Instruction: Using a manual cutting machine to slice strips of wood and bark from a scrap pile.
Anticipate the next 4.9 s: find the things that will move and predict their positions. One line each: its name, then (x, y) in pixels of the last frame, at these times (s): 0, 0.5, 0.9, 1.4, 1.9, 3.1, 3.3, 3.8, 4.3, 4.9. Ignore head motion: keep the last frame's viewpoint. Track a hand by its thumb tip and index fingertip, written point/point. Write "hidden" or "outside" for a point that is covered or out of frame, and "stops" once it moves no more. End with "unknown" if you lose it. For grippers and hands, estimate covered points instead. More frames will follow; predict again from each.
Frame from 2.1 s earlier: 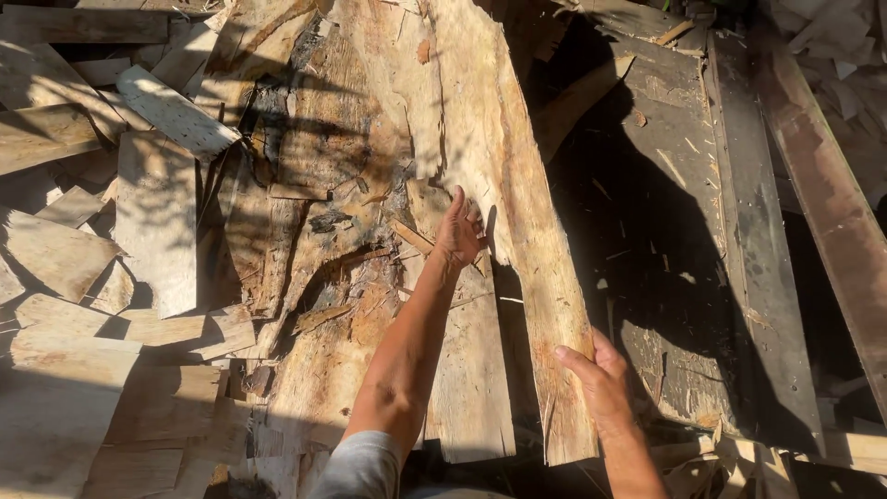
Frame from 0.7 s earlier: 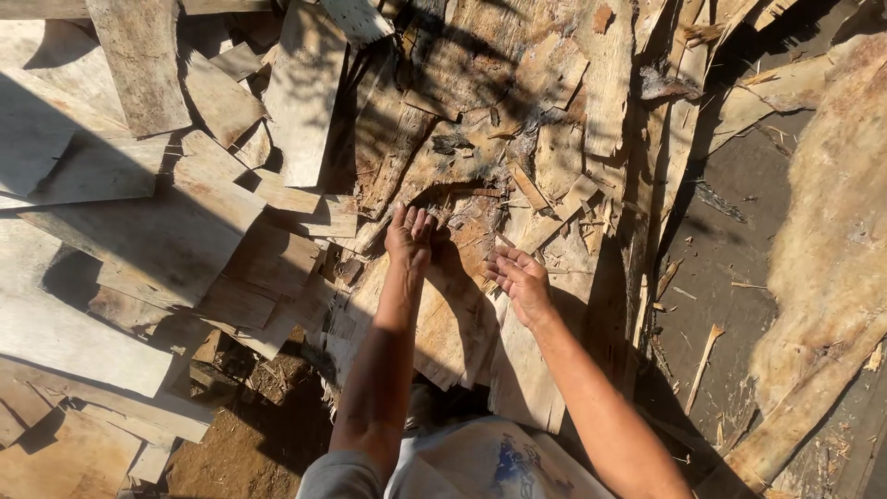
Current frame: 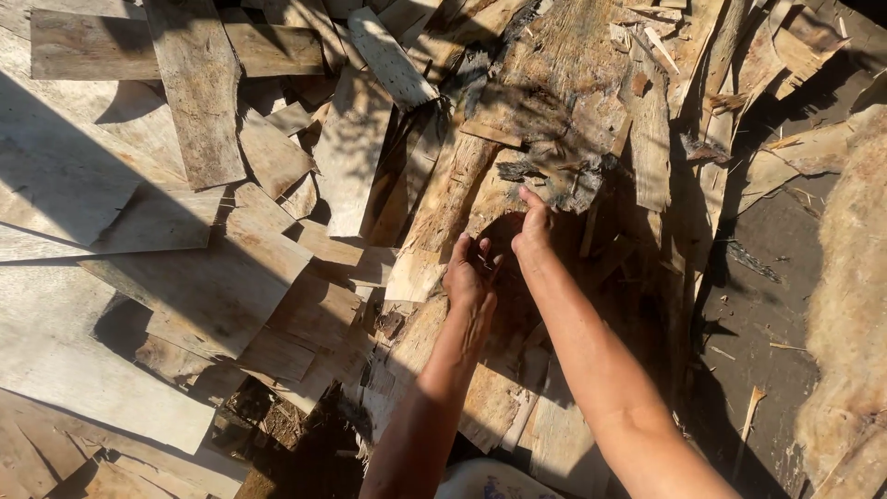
orange veneer sheet with knot: (561, 90) (653, 212) (636, 182) (814, 236) (811, 315) (715, 336) stops
rough brown bark-faced strip: (457, 180) (601, 227) (569, 197) (699, 163) (730, 316) (720, 293) stops
bunch of long veneer strips: (430, 144) (430, 144) (430, 144) (430, 144) (430, 144) (430, 144) (430, 144) (455, 155) (445, 143) (584, 156)
left hand: (464, 240)/(471, 238) (534, 438)/(538, 435) (556, 367)/(510, 335) (669, 442)/(637, 396) (646, 470)/(627, 420) (409, 227)/(396, 202) (389, 228)/(390, 195) (390, 206)/(378, 192) (391, 209)/(389, 206) (433, 224)/(418, 174)
right hand: (519, 195)/(525, 197) (679, 317)/(683, 313) (638, 269)/(635, 276) (870, 353)/outside (771, 414)/(788, 421) (466, 203)/(474, 192) (441, 152)/(468, 150) (432, 149)/(465, 146) (416, 144)/(452, 143) (591, 123)/(617, 117)

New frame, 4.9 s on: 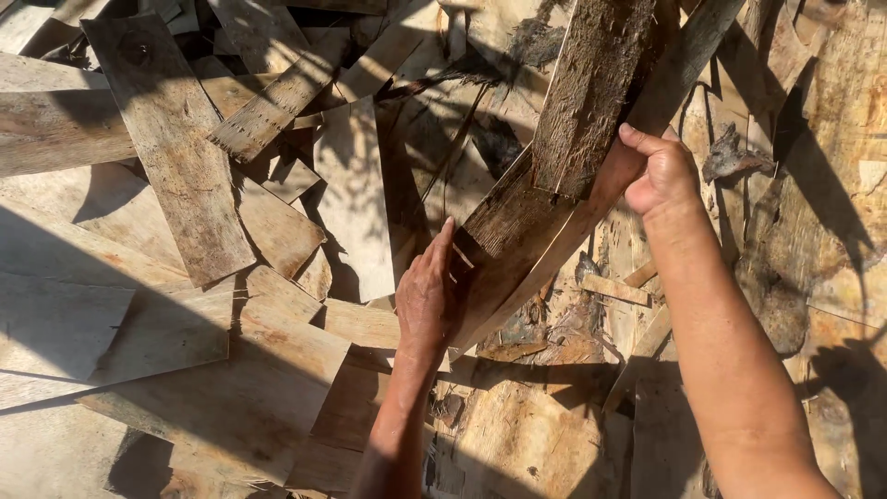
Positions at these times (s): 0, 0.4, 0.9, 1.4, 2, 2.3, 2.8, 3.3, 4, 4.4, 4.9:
rough brown bark-faced strip: (776, 284) (776, 284) (776, 284) (776, 284) (776, 284) (776, 284) (776, 284) (776, 284) (776, 284) (776, 284) (764, 314)
bunch of long veneer strips: (596, 159) outside (718, 298) (710, 310) (806, 367) (849, 343) stops
long pale wavy-edged veneer strip: (635, 232) (635, 232) (635, 232) (635, 232) (635, 232) (635, 232) (635, 232) (633, 304) (679, 319) (635, 310) (593, 309)
left hand: (468, 270)/(444, 215) outside/(762, 494) (753, 496)/(715, 451) (710, 365)/(671, 342) outside (856, 476)/(808, 415) (656, 430)/(614, 391) (632, 415)/(633, 396) (666, 475)/(659, 424) (572, 452)/(560, 399) (545, 421)/(531, 387)
right hand: (623, 128)/(642, 116) outside outside/(834, 480) outside outside outside (689, 422)/(712, 381) (612, 266)/(650, 236) (703, 414)/(700, 392) outside (702, 392)/(739, 380)

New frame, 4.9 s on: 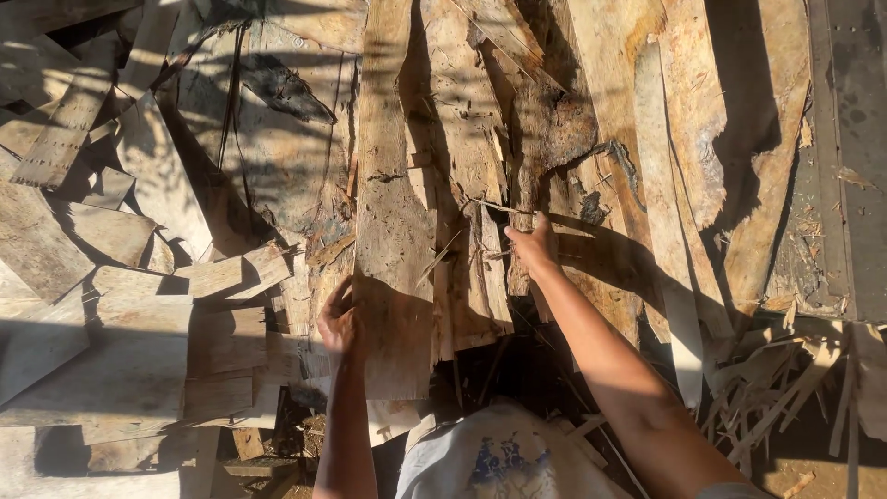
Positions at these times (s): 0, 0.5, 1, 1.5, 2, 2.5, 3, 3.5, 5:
rough brown bark-faced strip: (547, 139) (534, 165) (527, 171) (523, 125) (439, 164) stops
bunch of long veneer strips: (644, 132) (644, 132) (619, 172) (602, 99) (501, 115) stops
long pale wavy-edged veneer strip: (391, 194) (376, 160) stops
short olive-tan veneer rectangle: hidden hidden hidden hidden hidden (229, 106) (264, 83) (223, 70) hidden
left hand: (356, 301)/(346, 278) (385, 258)/(369, 243) (486, 298)/(468, 269) (518, 243)/(506, 220) (320, 277)/(309, 264) (239, 209)/(204, 193) (236, 174)/(208, 178) (254, 220)/(205, 192) (240, 141)/(199, 124)
right hand: (506, 230)/(545, 207) (509, 287)/(533, 274) (630, 406)/(688, 371) (675, 318)/(684, 305) (437, 273)/(440, 250) (221, 139)/(249, 120) (245, 111)/(257, 113) (230, 102)/(258, 81) outside

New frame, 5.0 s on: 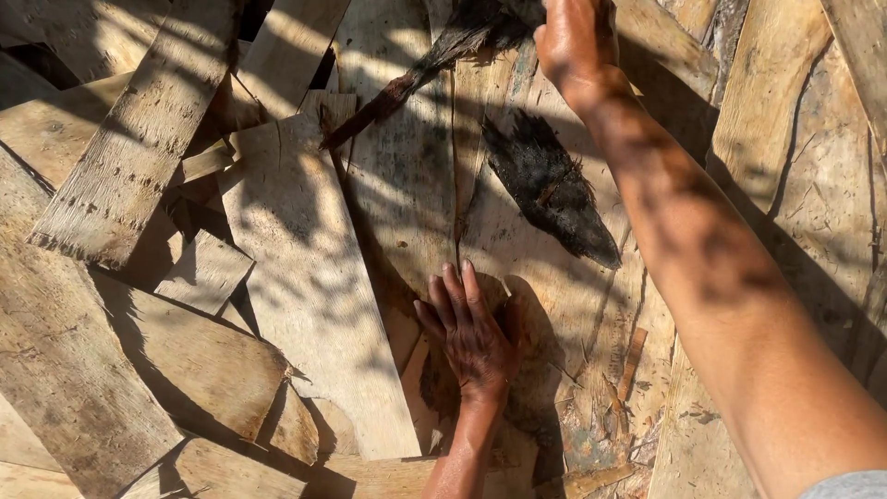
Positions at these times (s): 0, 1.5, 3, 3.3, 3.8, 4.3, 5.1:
black pointed bark piece: (550, 187) (534, 168) (573, 387) (621, 490) (615, 466) (711, 479) hidden
frayed reddish-black bark strip: (423, 69) (454, 86) (551, 286) (579, 373) (569, 361) (745, 289) hidden
dark ring-shaped bark piece: (579, 63) (579, 63) (579, 63) (564, 90) (582, 82) (618, 219) hidden
left hand: (511, 293)/(463, 260) (438, 109)/(401, 90) (498, 205)/(472, 208) (534, 157)/(514, 168) (580, 140)/(568, 147) (574, 261)/(571, 261) outside
right hand: (555, 23)/(548, 6) (546, 201)/(599, 155) (590, 382)/(594, 353) outside/(655, 488) outside/(641, 464) (737, 484)/(733, 440) unknown

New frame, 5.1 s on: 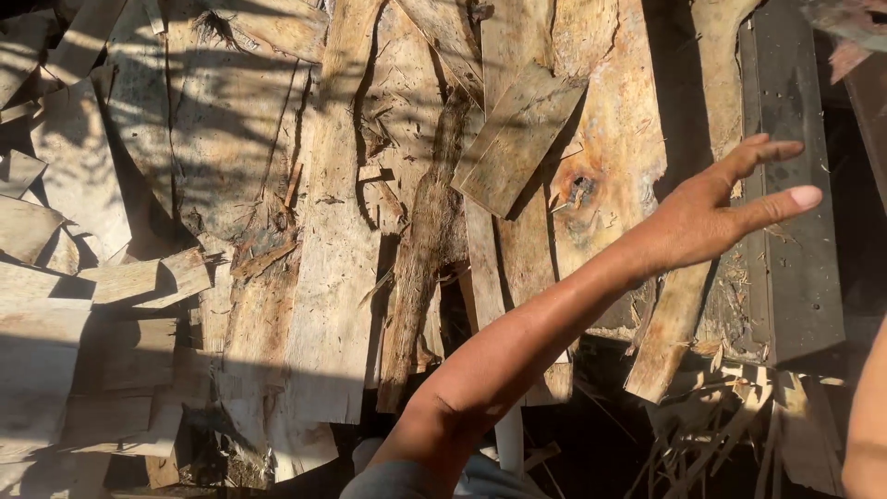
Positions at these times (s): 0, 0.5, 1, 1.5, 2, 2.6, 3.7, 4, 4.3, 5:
large tan veneer sheet with narrow tail: (707, 69) (707, 69) (724, 85) (742, 134) (717, 131) (823, 167) (817, 194) (830, 188) (823, 164) outside
bunch of long veneer strips: (516, 229) (516, 229) (523, 238) (478, 225) (477, 228) (437, 235) (475, 204) stops
left hand: (802, 202)/(786, 151) (522, 395)/(498, 386) (531, 376)/(527, 366) (489, 349)/(481, 349) (481, 353)/(464, 361) (417, 370)/(398, 363) (687, 258)/(681, 270) (703, 245)/(710, 256) (715, 221)/(703, 226) outside

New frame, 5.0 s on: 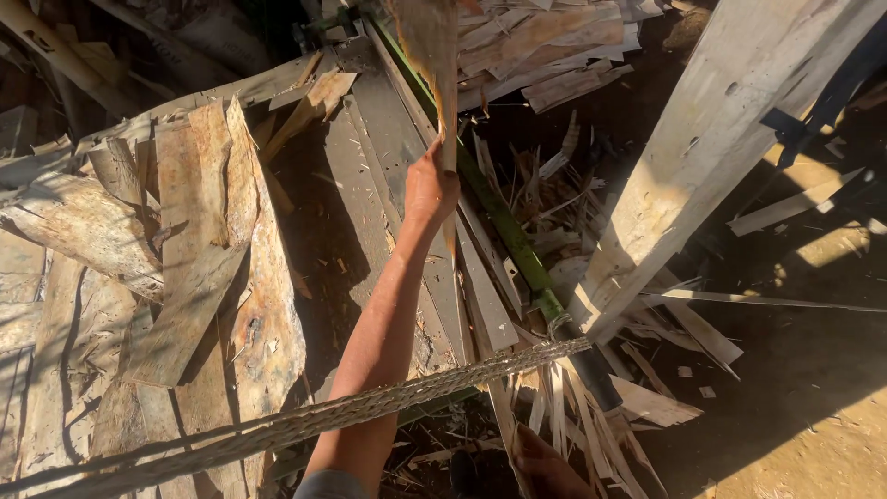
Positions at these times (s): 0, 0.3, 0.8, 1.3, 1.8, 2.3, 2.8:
large tan veneer sheet with narrow tail: (441, 97) (412, 137) (329, 170) (363, 188) stops
left hand: (440, 178)/(441, 133) (386, 173)/(381, 128) (337, 294)/(308, 277) outside outside outside outside
right hand: (520, 453)/(518, 432) (513, 437)/(517, 414) (451, 396)/(472, 403) outside outside outside outside

